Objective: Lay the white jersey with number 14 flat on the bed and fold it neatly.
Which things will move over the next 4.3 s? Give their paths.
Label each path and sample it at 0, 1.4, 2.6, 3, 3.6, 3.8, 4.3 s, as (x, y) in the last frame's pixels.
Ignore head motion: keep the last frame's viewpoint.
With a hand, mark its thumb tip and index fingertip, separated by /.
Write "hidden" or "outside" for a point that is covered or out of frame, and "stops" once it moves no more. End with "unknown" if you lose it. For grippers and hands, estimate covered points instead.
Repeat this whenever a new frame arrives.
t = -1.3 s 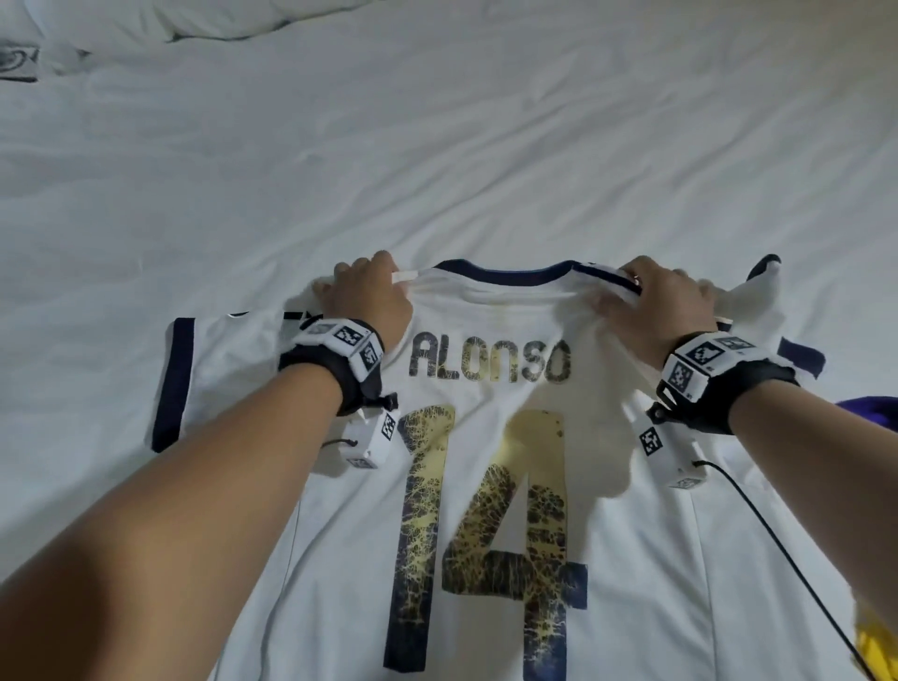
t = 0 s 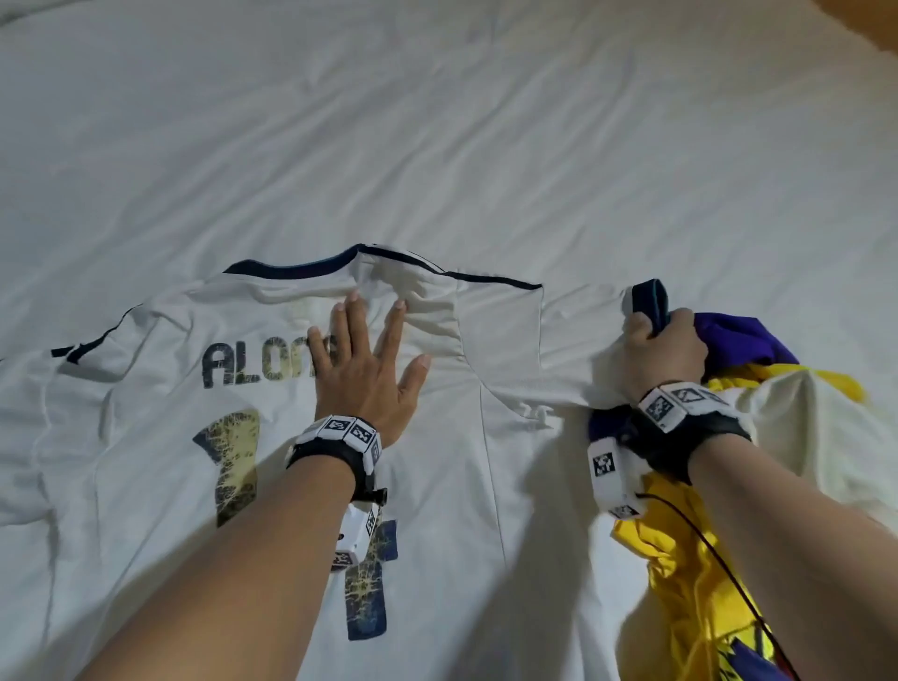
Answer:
white number 14 jersey: (323, 520) (318, 533) (331, 623) (319, 628) (318, 620) (320, 608) (297, 567)
left hand: (421, 354)/(394, 301) (420, 354)/(401, 302) outside outside/(23, 676) (138, 544)/(96, 495) (153, 523)/(130, 469) outside
right hand: (645, 318)/(660, 331) (478, 379)/(482, 332) (441, 631)/(468, 558) (326, 648)/(369, 568) (278, 592)/(337, 513) (192, 542)/(238, 459) (186, 505)/(229, 431)

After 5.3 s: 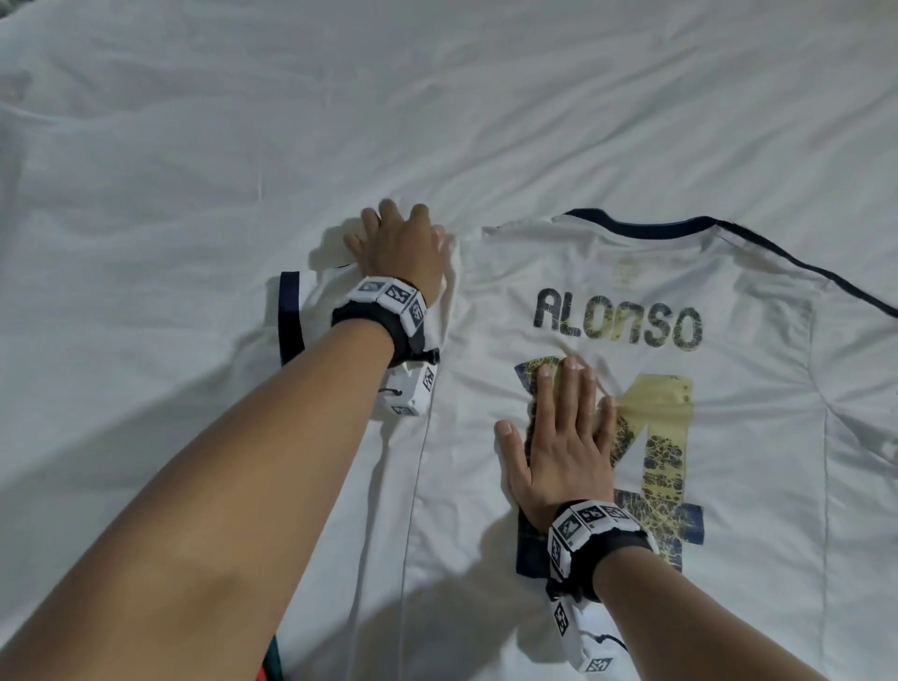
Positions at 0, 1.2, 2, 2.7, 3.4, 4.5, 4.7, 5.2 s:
white number 14 jersey: (610, 491) (615, 544) (644, 610) (635, 582) (610, 542) (567, 534) (571, 545) (588, 593)
left hand: (430, 234)/(423, 236) (357, 409)/(312, 362) outside outside/(571, 607) outside/(840, 489) (669, 474)/(665, 472) (671, 471)/(662, 471) outside/(655, 680)
right hand: (510, 422)/(552, 369) (517, 427)/(552, 372) outside outside/(842, 647) outside (722, 291)/(711, 287) (742, 321)/(751, 283) outside

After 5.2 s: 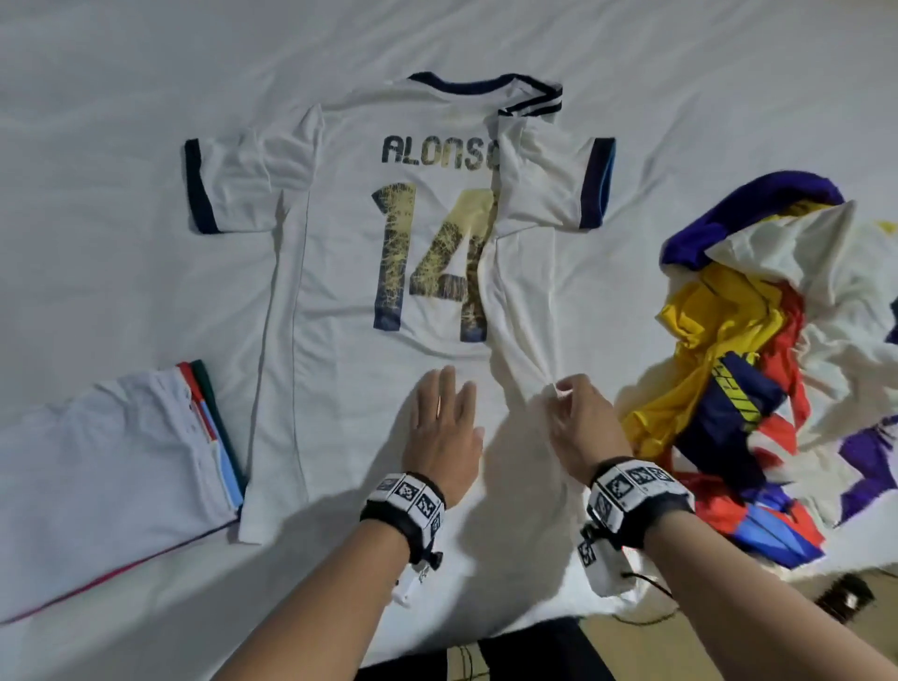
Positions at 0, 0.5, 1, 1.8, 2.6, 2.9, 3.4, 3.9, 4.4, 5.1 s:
white number 14 jersey: (414, 323) (409, 337) (405, 342) (406, 339) (407, 335) (408, 324) (417, 318) (418, 288) (422, 273) (415, 289)
left hand: (478, 428)/(468, 384) (448, 477)/(455, 480) (503, 471)/(488, 488) (496, 483)/(471, 468) (447, 496)/(435, 480) (491, 433)/(487, 383) (511, 312)/(513, 303) (552, 221)/(567, 222) (464, 192)/(462, 202) (453, 250)/(443, 225)
right hand: (545, 396)/(556, 393) (543, 477)/(567, 476) (539, 479)/(551, 466) (533, 470)/(548, 468) (525, 488)/(556, 452) (506, 425)/(517, 376) (584, 261)/(589, 254) (592, 157)/(609, 127) (546, 208)/(558, 207) (546, 254)/(557, 252)

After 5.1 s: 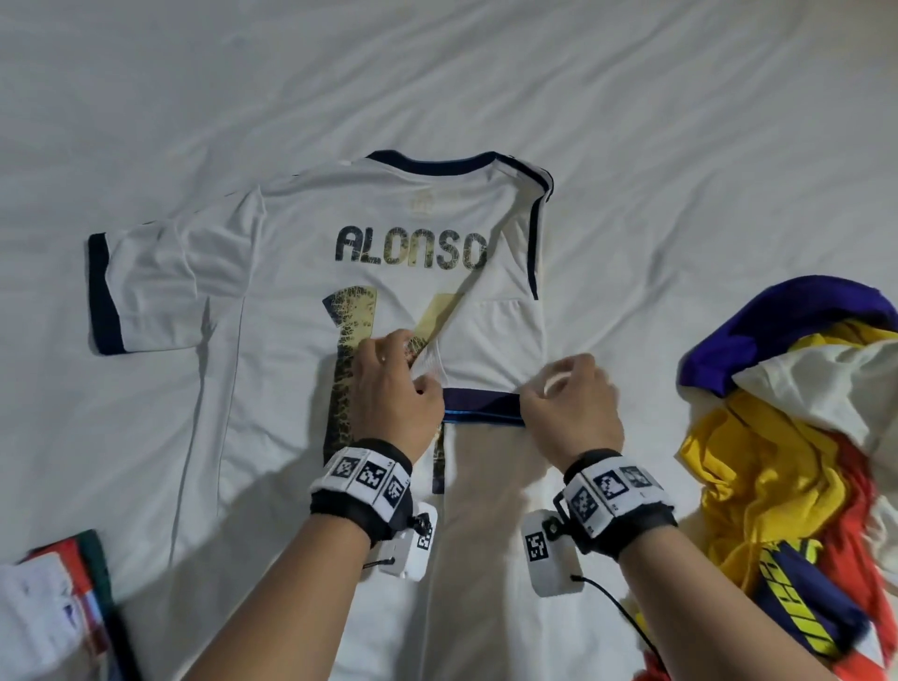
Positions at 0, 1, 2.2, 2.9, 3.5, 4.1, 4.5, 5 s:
white number 14 jersey: (376, 421) (380, 404) (383, 397) (400, 418) (425, 446) (400, 499) (421, 475) (428, 468)
left hand: (423, 374)/(410, 340) (444, 363)/(419, 314) (245, 358)/(227, 361) (335, 360)/(332, 371) (372, 489)/(356, 452) outside (359, 659)/(353, 581) (374, 664)/(356, 577)
right hand: (538, 380)/(552, 372) (469, 278)/(489, 220) (239, 218)/(258, 164) (346, 205)/(351, 198) (370, 397)/(391, 357) (399, 486)/(399, 455) (387, 483)/(415, 458) (360, 534)/(389, 468)

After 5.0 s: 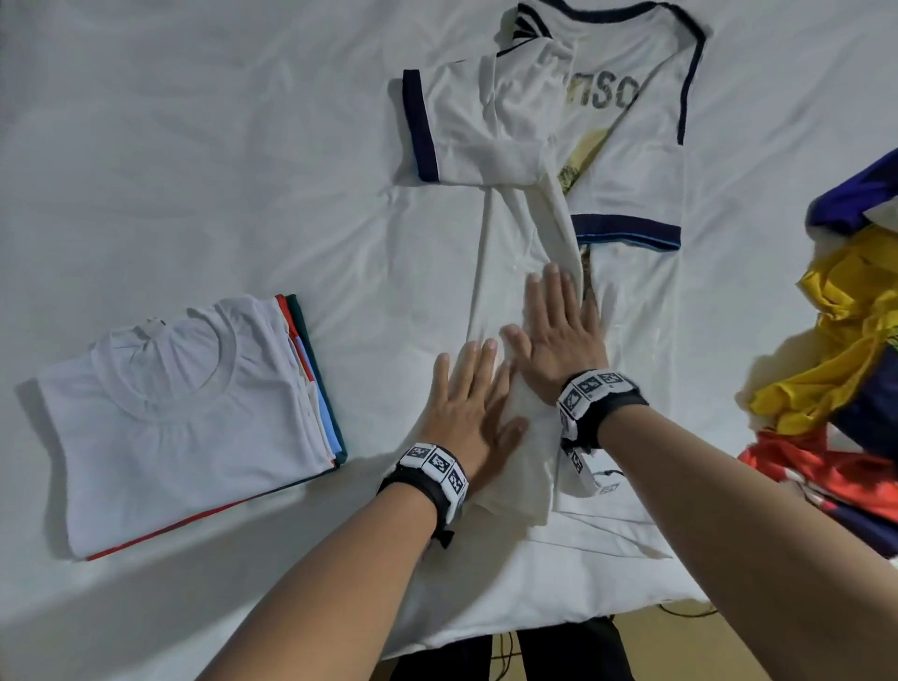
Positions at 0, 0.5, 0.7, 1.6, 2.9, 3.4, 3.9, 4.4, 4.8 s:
white number 14 jersey: (582, 267) (583, 264) (580, 259) (580, 233) (578, 260) (574, 257) (579, 255) (574, 265) (578, 273)
left hand: (526, 418)/(507, 358) (487, 293)/(480, 288) (450, 182)/(446, 175) (467, 67)/(455, 57) (536, 77)/(509, 106) (531, 23)/(524, 44) (504, 189)/(493, 209) (529, 220)/(510, 176) (509, 247)/(479, 205)
right hand: (513, 324)/(537, 277) (516, 270)/(533, 238) (496, 225)/(502, 194) (509, 125)/(504, 124) (579, 227)/(607, 189) (579, 230)/(604, 194) (578, 230)/(604, 194) (575, 232)/(602, 197) (577, 236)/(610, 197)

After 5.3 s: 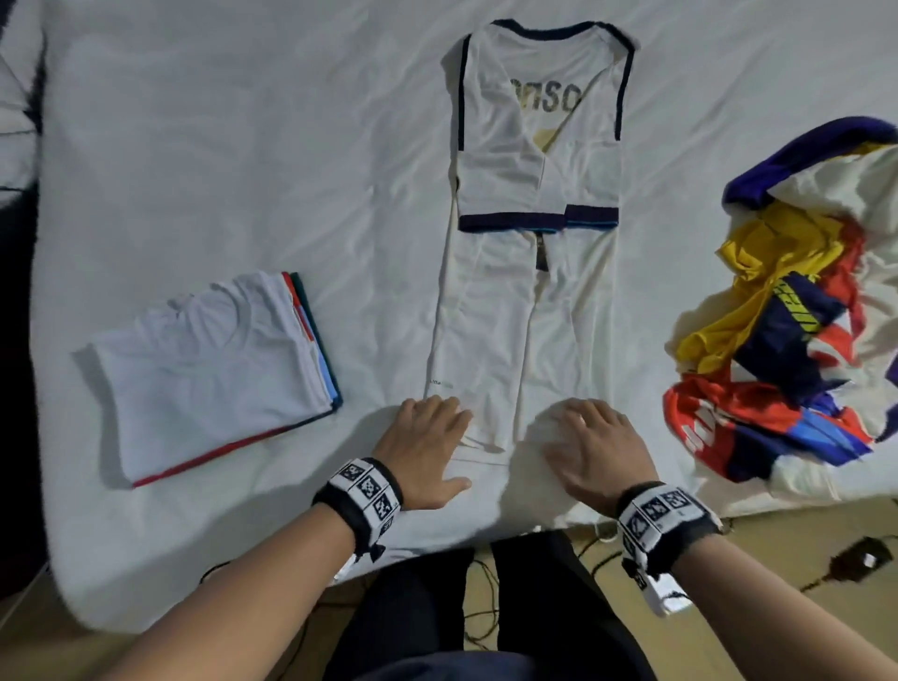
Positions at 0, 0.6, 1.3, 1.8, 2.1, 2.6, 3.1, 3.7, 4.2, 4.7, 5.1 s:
white number 14 jersey: (530, 250) (534, 243) (537, 177) (537, 172) (538, 160) (545, 145) (543, 150) (542, 149) (544, 147) (545, 154) (545, 174)
left hand: (468, 479)/(460, 417) (440, 401)/(447, 388) (473, 148)/(471, 152) (479, 124)/(476, 128) (467, 121)/(455, 133) (462, 212)/(460, 220) (464, 228)/(447, 200) (476, 185)/(454, 154) (489, 244)/(469, 214) (472, 275)/(469, 236) (456, 277)/(461, 284)
right hand: (552, 456)/(558, 426) (606, 433)/(585, 411) (628, 179)/(619, 175) (608, 144)/(627, 127) (617, 141)/(633, 147) (626, 202)/(622, 238) (616, 217)/(637, 217) (586, 198)/(614, 178) (550, 252)/(564, 217) (592, 284)/(595, 255) (620, 296)/(592, 288)

